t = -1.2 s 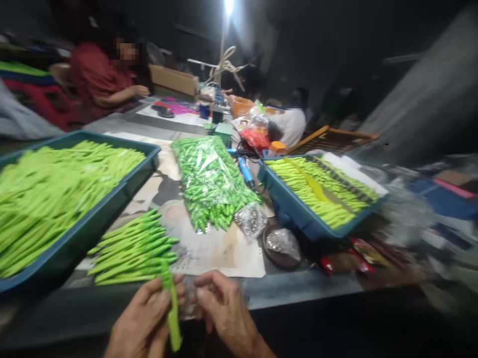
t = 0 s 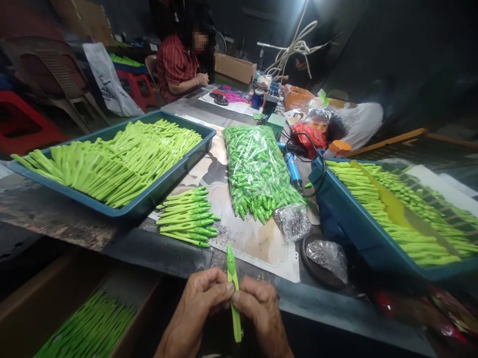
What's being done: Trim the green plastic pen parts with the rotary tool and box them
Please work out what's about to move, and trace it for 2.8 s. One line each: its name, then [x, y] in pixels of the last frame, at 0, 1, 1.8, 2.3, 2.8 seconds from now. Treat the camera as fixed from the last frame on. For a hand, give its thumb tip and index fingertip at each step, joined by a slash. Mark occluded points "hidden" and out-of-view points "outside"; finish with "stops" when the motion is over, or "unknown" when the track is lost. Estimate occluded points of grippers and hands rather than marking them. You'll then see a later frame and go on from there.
green plastic pen part: [234, 293] [219, 299] [181, 281] hidden hidden
bunch of green plastic pen parts: [187, 217] [187, 217] [187, 217] [187, 217] [196, 222]
left hand: [232, 284]/[228, 299] [217, 290]/[209, 304] [184, 268]/[184, 287] [168, 214]/[179, 213] [182, 205]/[189, 206]
right hand: [233, 292]/[242, 313] [222, 295]/[230, 317] [186, 285]/[196, 307] [209, 213]/[208, 219] [191, 190]/[184, 187]

